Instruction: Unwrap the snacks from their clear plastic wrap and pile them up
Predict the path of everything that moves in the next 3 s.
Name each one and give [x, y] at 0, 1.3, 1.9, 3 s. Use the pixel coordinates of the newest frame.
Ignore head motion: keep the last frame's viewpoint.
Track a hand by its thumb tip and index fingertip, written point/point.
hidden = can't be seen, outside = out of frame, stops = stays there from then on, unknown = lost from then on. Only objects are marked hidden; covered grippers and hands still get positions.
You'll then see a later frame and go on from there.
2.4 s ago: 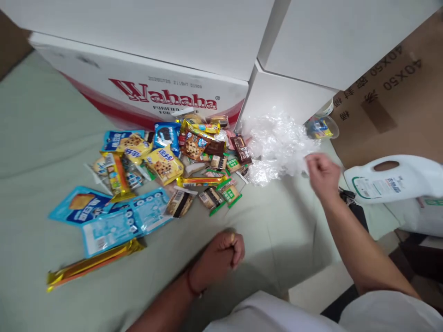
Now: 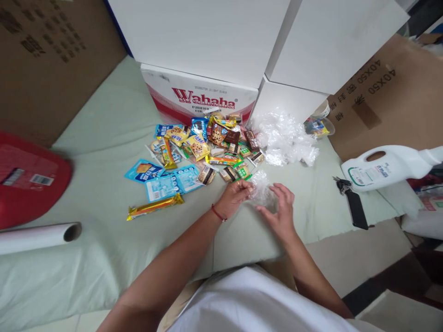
piece of clear plastic wrap: [260, 191] [264, 188] [263, 205] [263, 202]
left hand: [255, 191]/[249, 191] [247, 185]/[243, 186] [250, 188]/[244, 187] [253, 194]/[249, 181]
right hand: [260, 205]/[268, 192] [296, 153]/[293, 156] [274, 191]/[278, 197] [280, 195]/[277, 201]

